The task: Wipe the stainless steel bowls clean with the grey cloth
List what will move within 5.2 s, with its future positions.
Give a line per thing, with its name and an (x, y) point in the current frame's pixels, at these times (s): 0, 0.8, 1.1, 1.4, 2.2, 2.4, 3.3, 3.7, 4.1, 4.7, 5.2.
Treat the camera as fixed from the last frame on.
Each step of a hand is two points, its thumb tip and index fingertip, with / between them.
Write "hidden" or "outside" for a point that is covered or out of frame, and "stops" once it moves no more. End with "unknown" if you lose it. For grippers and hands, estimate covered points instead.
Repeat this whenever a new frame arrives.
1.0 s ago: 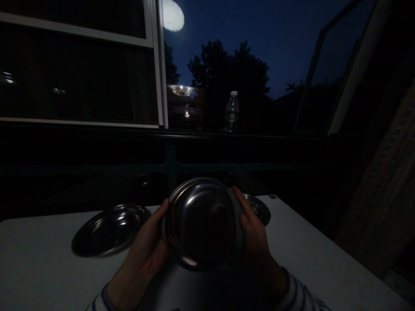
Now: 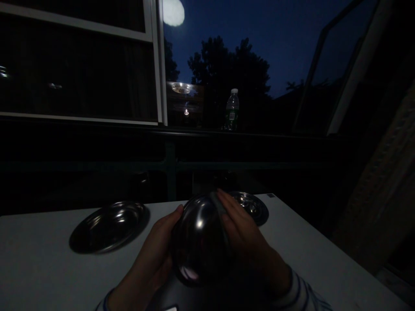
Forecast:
stainless steel bowl: (203, 240) (202, 240) (194, 249) (173, 265) (194, 233) (191, 237) (194, 244) (193, 243) (196, 241) (196, 245) (198, 247)
grey cloth: (220, 207) (224, 209) (234, 207) (219, 214) (209, 203) (201, 212) (174, 238) (172, 239) (170, 243) (195, 214) (174, 239)
left hand: (188, 212)/(196, 214) (188, 211)/(193, 212) (177, 221)/(178, 221) (148, 240)/(154, 240) (167, 214)/(175, 217) (169, 212)/(176, 220) (173, 217)/(177, 224) (171, 216)/(174, 223) (172, 216)/(176, 222) stops
right hand: (220, 221)/(212, 198) (228, 219)/(222, 192) (234, 217)/(229, 195) (227, 225)/(216, 202) (220, 216)/(210, 202) (203, 227)/(195, 213) (186, 248)/(177, 235) (188, 250)/(177, 235) (189, 248)/(178, 235) (195, 233)/(190, 219) (185, 253)/(175, 241)

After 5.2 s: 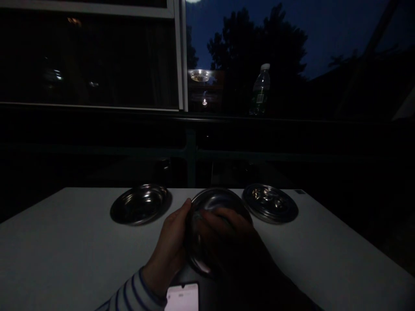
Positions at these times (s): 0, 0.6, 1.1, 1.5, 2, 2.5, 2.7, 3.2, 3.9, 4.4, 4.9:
stainless steel bowl: (219, 232) (203, 206) (209, 216) (211, 217) (199, 205) (194, 199) (201, 203) (195, 203) (193, 200) (196, 203) (188, 199)
grey cloth: (197, 221) (193, 228) (190, 231) (193, 225) (189, 228) (192, 226) (190, 227) (204, 220) (207, 216) (190, 227) (212, 212)
left hand: (195, 202)/(200, 207) (176, 194)/(182, 195) (178, 196)/(184, 196) (177, 195)/(184, 197) (170, 194)/(178, 193) (163, 190)/(172, 187) (169, 192)/(175, 189) (167, 193)/(173, 189) (161, 191)/(167, 186) (164, 193)/(169, 190) (159, 189)/(169, 184)
right hand: (208, 236)/(198, 224) (198, 249)/(185, 236) (203, 250)/(189, 232) (208, 248)/(193, 229) (205, 248)/(189, 234) (191, 256)/(180, 240) (192, 256)/(181, 240) (208, 239)/(196, 229) (210, 238)/(199, 229) (205, 241)/(192, 232) (213, 236)/(202, 225)

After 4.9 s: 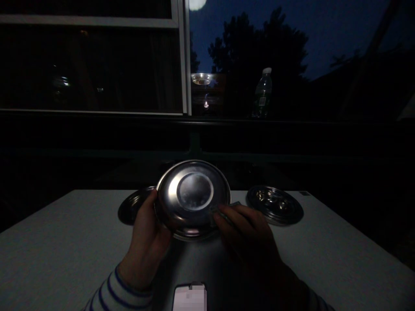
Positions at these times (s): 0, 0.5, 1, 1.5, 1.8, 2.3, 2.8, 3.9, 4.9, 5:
stainless steel bowl: (193, 200) (195, 201) (198, 202) (197, 202) (200, 205) (198, 205) (206, 217) (221, 240) stops
grey cloth: (217, 213) (204, 225) (221, 209) (211, 219) (222, 209) (214, 216) (234, 199) (205, 219) (239, 201) (235, 204)
left hand: (165, 190)/(174, 185) (167, 194)/(171, 188) (167, 195)/(173, 188) (169, 195)/(172, 190) (171, 196)/(173, 190) (170, 194)/(174, 189) (178, 194)/(182, 192) (199, 201)/(201, 210) (194, 202)/(203, 209) (195, 203)/(202, 212)
right hand: (219, 235)/(208, 225) (218, 242)/(204, 228) (225, 231)/(214, 217) (224, 233)/(212, 221) (230, 229)/(218, 216) (228, 227)/(217, 217) (244, 217)/(228, 209) (209, 244)/(201, 227) (247, 210)/(232, 203) (242, 212)/(229, 204)

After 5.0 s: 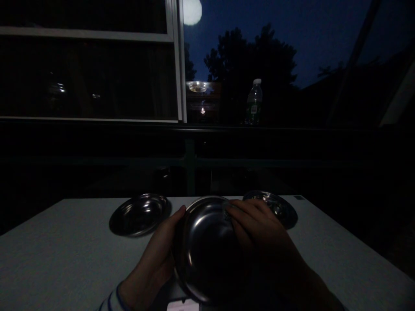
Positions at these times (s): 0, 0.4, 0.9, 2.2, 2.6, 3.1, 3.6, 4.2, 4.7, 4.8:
stainless steel bowl: (213, 251) (213, 248) (208, 241) (205, 232) (199, 223) (206, 232) (214, 241) (204, 233) (196, 222) (194, 219)
grey cloth: (229, 212) (196, 235) (192, 244) (191, 241) (197, 239) (194, 240) (198, 235) (221, 214) stops
left hand: (190, 211)/(197, 220) (188, 210)/(195, 219) (185, 209)/(191, 214) (178, 206)/(185, 210) (169, 202)/(178, 204) (179, 205)/(187, 209) (188, 209)/(194, 214) (177, 205)/(185, 207) (169, 201)/(174, 201) (167, 200)/(172, 200)
right hand: (236, 220)/(223, 212) (210, 252)/(198, 240) (204, 271)/(187, 257) (200, 262)/(186, 248) (203, 266)/(189, 252) (206, 261)/(192, 247) (210, 255)/(196, 240) (233, 226)/(220, 214) (235, 227)/(220, 213) (234, 228)/(220, 214)

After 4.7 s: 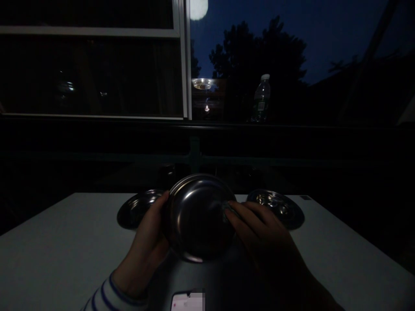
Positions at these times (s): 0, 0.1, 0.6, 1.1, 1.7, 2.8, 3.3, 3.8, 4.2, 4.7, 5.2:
stainless steel bowl: (201, 218) (199, 215) (192, 209) (199, 212) (215, 233) (203, 219) (204, 217) (206, 222) (209, 226) (211, 230) (208, 230)
grey cloth: (226, 210) (226, 209) (213, 222) (200, 231) (217, 217) (209, 226) (213, 223) (203, 232) (202, 228) (210, 220) (216, 216)
left hand: (174, 197)/(180, 197) (172, 196)/(177, 195) (166, 194)/(169, 190) (169, 195)/(175, 194) (189, 206)/(198, 211) (174, 199)/(182, 199) (173, 199)/(182, 199) (177, 200)/(185, 202) (182, 203)/(190, 205) stops
right hand: (240, 224)/(225, 210) (240, 226)/(225, 211) (228, 239)/(212, 226) (214, 256)/(199, 236) (224, 234)/(216, 219) (223, 244)/(208, 233) (225, 245)/(207, 234) (222, 244)/(207, 232) (217, 245)/(204, 232) (218, 239)/(207, 226) (224, 229)/(213, 221)

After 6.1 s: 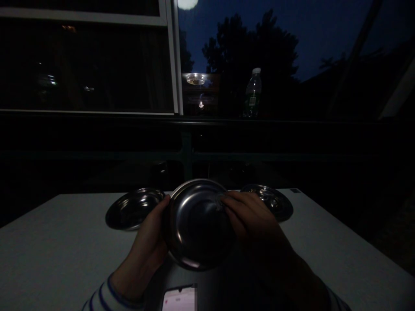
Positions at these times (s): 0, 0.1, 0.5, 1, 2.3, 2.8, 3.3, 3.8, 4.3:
stainless steel bowl: (202, 225) (203, 225) (196, 222) (191, 217) (195, 224) (195, 227) (200, 227) (203, 234) (200, 226)
grey cloth: (222, 204) (231, 199) (205, 204) (193, 221) (206, 207) (186, 228) (177, 231) (190, 215) (202, 209)
left hand: (173, 201)/(179, 203) (174, 201)/(181, 202) (169, 199)/(178, 201) (163, 197)/(172, 199) (170, 199)/(177, 202) (171, 201)/(179, 204) (175, 203)/(181, 206) (182, 204)/(187, 209) (172, 201)/(181, 203)
right hand: (230, 211)/(220, 200) (235, 205)/(228, 192) (214, 229)/(205, 204) (211, 235)/(198, 223) (216, 222)/(207, 211) (204, 236)/(194, 225) (192, 249)/(181, 231) (196, 239)/(190, 219) (208, 229)/(200, 216)

